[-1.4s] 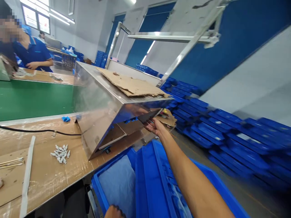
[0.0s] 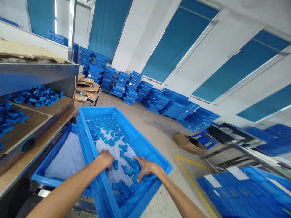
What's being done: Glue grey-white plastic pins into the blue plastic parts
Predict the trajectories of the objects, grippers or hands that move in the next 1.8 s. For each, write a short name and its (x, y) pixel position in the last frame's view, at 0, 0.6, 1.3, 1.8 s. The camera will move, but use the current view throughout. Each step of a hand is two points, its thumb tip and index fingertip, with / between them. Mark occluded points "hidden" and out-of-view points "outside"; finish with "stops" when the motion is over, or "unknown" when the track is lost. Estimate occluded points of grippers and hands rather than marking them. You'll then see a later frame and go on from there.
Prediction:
right hand: (141, 185)/(133, 159) (136, 190)/(130, 160) (136, 196)/(127, 163) (138, 190)/(128, 168)

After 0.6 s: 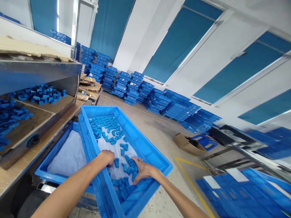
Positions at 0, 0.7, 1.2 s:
right hand: (137, 187)/(131, 158) (136, 192)/(128, 161) (139, 187)/(129, 165)

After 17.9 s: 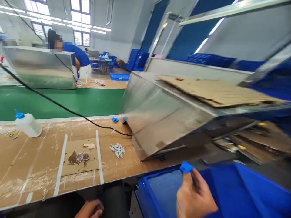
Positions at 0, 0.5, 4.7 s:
blue plastic part: (186, 168) (96, 190) (101, 202)
left hand: (104, 208)/(104, 209) (95, 195)/(98, 188) (102, 199)/(101, 196)
right hand: (182, 169)/(188, 167) (96, 192)/(95, 180) unknown

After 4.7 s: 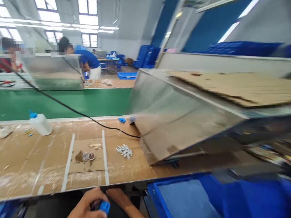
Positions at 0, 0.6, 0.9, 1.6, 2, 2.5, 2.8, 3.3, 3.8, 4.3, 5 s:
blue plastic part: (105, 207) (93, 179) (86, 180) (75, 180) (73, 178) (72, 177) (73, 174) (72, 175) (72, 172) (75, 173) (72, 183)
grey-white plastic pin: hidden (106, 177) (101, 169) (86, 157) (84, 159) (84, 159) (85, 157) (85, 158) (84, 159) (80, 170) (75, 180)
left hand: (106, 204)/(105, 200) (89, 181)/(93, 174) (83, 180)/(88, 174) (74, 177)/(79, 178) (72, 175)/(76, 177) (72, 174)/(75, 176) (73, 172)/(76, 172) (71, 172)/(74, 172) (71, 171)/(74, 171) (75, 171)/(79, 172) (73, 186)/(76, 180)

